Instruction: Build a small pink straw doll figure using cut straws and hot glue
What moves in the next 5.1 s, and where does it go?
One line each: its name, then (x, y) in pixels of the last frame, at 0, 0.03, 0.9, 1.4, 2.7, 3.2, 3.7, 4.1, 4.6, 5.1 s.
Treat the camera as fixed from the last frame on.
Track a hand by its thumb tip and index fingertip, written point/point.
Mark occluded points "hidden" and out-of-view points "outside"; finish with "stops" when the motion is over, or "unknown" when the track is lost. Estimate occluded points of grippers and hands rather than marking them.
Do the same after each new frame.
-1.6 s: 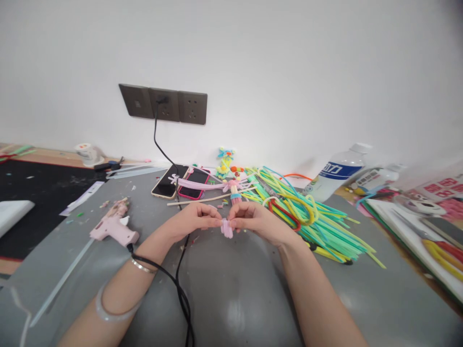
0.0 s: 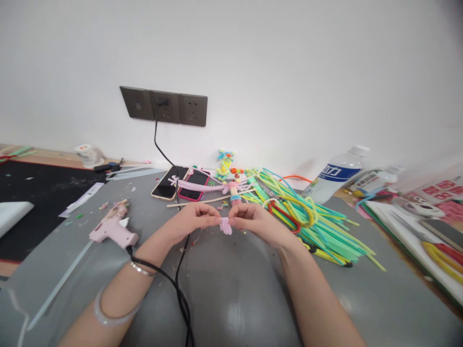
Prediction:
small pink doll piece: (225, 226) (225, 226) (223, 212) (216, 199) (219, 202) stops
left hand: (223, 221)/(219, 225) (223, 221)/(219, 225) (219, 209)/(216, 213) (213, 198)/(207, 200) (213, 199)/(213, 198) (214, 203)/(214, 201) (213, 202)/(213, 202) (214, 202)/(212, 202) (214, 202)/(213, 202) (218, 205)/(216, 207)
right hand: (227, 222)/(230, 227) (227, 222)/(229, 227) (227, 208)/(230, 214) (224, 202)/(224, 207) (229, 206)/(227, 208) stops

